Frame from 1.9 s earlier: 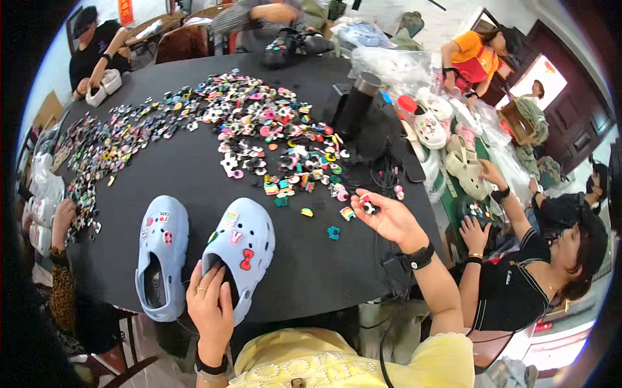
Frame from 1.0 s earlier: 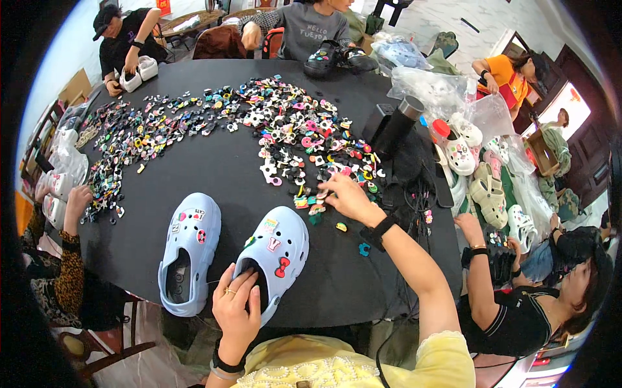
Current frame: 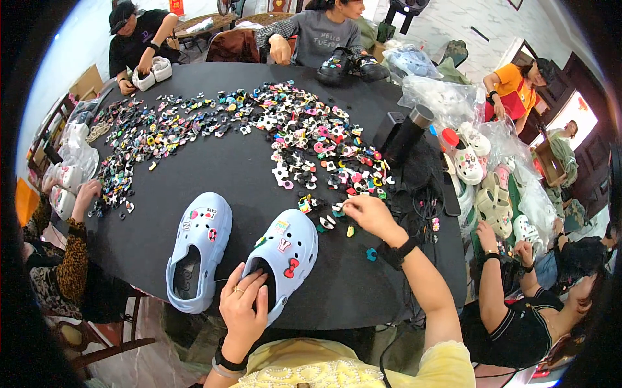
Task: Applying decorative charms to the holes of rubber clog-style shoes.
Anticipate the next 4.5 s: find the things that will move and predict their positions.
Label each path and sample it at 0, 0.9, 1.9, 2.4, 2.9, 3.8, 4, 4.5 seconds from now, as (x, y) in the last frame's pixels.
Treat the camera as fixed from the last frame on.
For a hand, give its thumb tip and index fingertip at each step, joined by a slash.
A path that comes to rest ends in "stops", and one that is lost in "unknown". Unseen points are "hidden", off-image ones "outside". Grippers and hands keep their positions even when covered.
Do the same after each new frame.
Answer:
small teal charm: (338, 208) (342, 209) (315, 241) (305, 242) (299, 239) stops
right hand: (347, 211)/(346, 202) (349, 213)/(353, 207) (318, 241)/(309, 233) (310, 242)/(302, 232) (305, 244)/(304, 236) (304, 246)/(306, 241) (305, 244)/(304, 236) (305, 245)/(309, 241)

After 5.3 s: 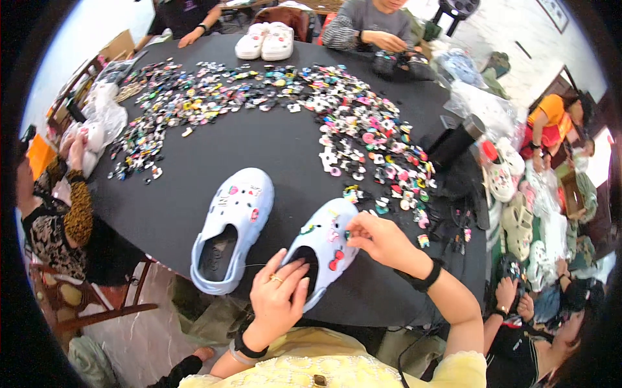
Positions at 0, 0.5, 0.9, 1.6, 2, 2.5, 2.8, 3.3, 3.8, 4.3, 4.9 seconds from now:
small teal charm: (347, 235) (358, 218) hidden hidden hidden hidden hidden hidden hidden hidden hidden
round white charm: hidden hidden hidden (370, 193) (368, 220) (346, 235) (346, 233) (368, 198) hidden hidden hidden
pink and white cartoon charm: hidden hidden hidden hidden hidden hidden hidden hidden (364, 171) (359, 226) (340, 232)
right hand: (351, 243)/(352, 230) (367, 222)/(363, 217) (369, 184)/(365, 176) (377, 190)/(367, 189) (376, 216)/(362, 211) (349, 237)/(342, 228) (349, 235)/(346, 224) (374, 197)/(370, 191) (364, 175)/(366, 171) (367, 230)/(362, 224) (349, 233)/(347, 228)

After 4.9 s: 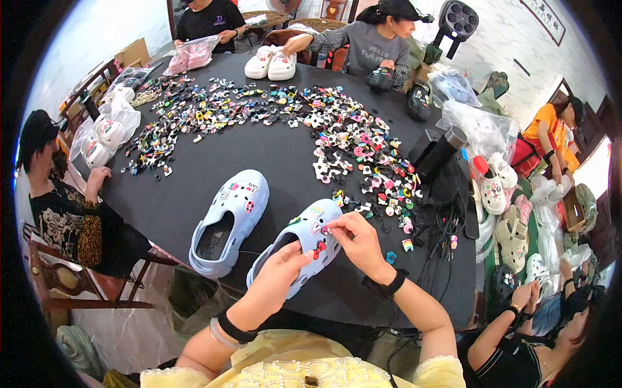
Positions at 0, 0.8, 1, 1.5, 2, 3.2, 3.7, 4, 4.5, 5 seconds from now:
light blue clog with red bow: (303, 244) (305, 247) (304, 247) (304, 247) (306, 246) (313, 247) (318, 251) stops
left hand: (310, 253)/(316, 247) (320, 227)/(330, 225) (320, 227)/(330, 226) (322, 227)/(329, 228) (323, 230)/(330, 229) (292, 255)/(305, 247) (197, 234)/(202, 220) (193, 221)/(204, 213) (199, 213)/(204, 212) (205, 207)/(215, 205)
right hand: (333, 231)/(332, 226) (339, 230)/(336, 224) (337, 233)/(335, 226) (332, 238)/(331, 229) (331, 230)/(337, 228) (379, 194)/(379, 187) (380, 199)/(383, 190) (392, 228)/(386, 224) (389, 181)/(391, 179) (393, 184)/(395, 181)

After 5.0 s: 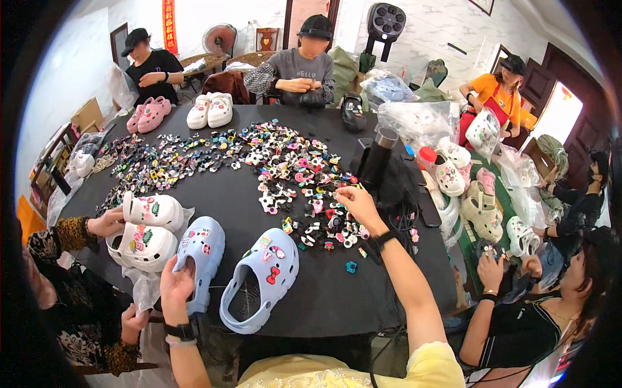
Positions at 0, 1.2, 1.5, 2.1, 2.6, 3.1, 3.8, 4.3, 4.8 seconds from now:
light blue clog with N and cats charms: (198, 260) (333, 285) (336, 292) (330, 293) (303, 289) (256, 278) (206, 220) (231, 236) (229, 238)
small pale grey charm: (336, 195) (405, 298) (393, 302) (377, 303) (349, 309) (294, 293) (231, 222) (252, 229) hidden
left hand: (174, 256)/(182, 254) (314, 332)/(323, 299) (350, 340)/(346, 302) (332, 306)/(342, 300) (340, 327)/(329, 308) (289, 307)/(271, 290) (223, 225)/(217, 207) (243, 234)/(243, 223) (246, 242)/(243, 225)
right hand: (337, 197)/(339, 194) (408, 301)/(404, 287) (398, 307)/(394, 297) (383, 306)/(382, 295) (357, 309)/(352, 300) (300, 296)/(297, 281) (233, 221)/(236, 217) (254, 229)/(256, 223) (254, 235)/(255, 233)

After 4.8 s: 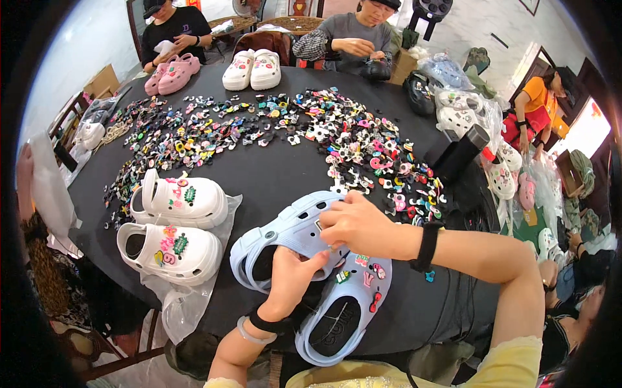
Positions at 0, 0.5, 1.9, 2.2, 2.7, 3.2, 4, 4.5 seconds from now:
light blue clog with N and cats charms: (290, 238) (286, 249) (285, 200) (275, 194) (269, 200) (276, 194) stops
small pale grey charm: hidden hidden (274, 195) (256, 183) (256, 194) (260, 188) (269, 189) (267, 190)
left hand: (327, 253)/(320, 229) (324, 255)/(319, 237) (257, 219)/(261, 214) (242, 213)/(247, 218) (240, 227)/(250, 219) (241, 212)/(251, 215) (255, 218)/(261, 209) (250, 221)/(259, 212)
right hand: (334, 242)/(339, 241) (331, 241)/(288, 212) (338, 252)/(339, 234) (384, 276)/(381, 272) (477, 320)/(471, 317) (496, 377)/(490, 374) (432, 361)/(426, 360) (442, 376)/(434, 375)

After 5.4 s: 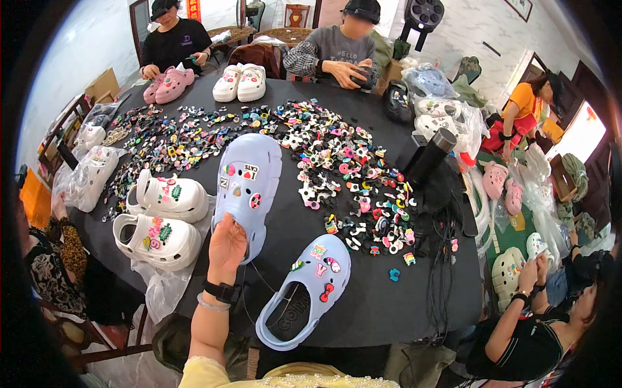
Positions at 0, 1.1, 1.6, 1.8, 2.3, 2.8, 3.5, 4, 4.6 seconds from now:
light blue clog with N and cats charms: (245, 194) (248, 206) (251, 203) (250, 204) (252, 204) (249, 206) (247, 205) (243, 196) (251, 203)
small pale grey charm: (237, 191) (251, 191) (255, 190) (254, 191) (257, 190) (255, 191) (252, 191) (262, 193) (248, 191)
round pink charm: hidden (363, 164) (370, 170) (375, 180) (391, 184) hidden hidden hidden hidden
small green and orange charm: hidden hidden hidden hidden hidden (366, 182) (371, 198) (374, 212) (363, 211)
left hand: (222, 216)/(230, 210) (222, 211)/(237, 203) (226, 211)/(240, 202) (225, 212)/(239, 205) (230, 211)/(241, 205) (227, 212)/(238, 207) (226, 215)/(237, 210) (240, 217)/(252, 203) (223, 213)/(231, 209)
right hand: outside/(412, 387) (369, 173)/(363, 162) (374, 177)/(368, 169) (376, 181)/(369, 173) (393, 187)/(387, 181) (367, 190)/(365, 182) (378, 195)/(367, 194) (380, 211)/(370, 204) (381, 207)/(364, 210)

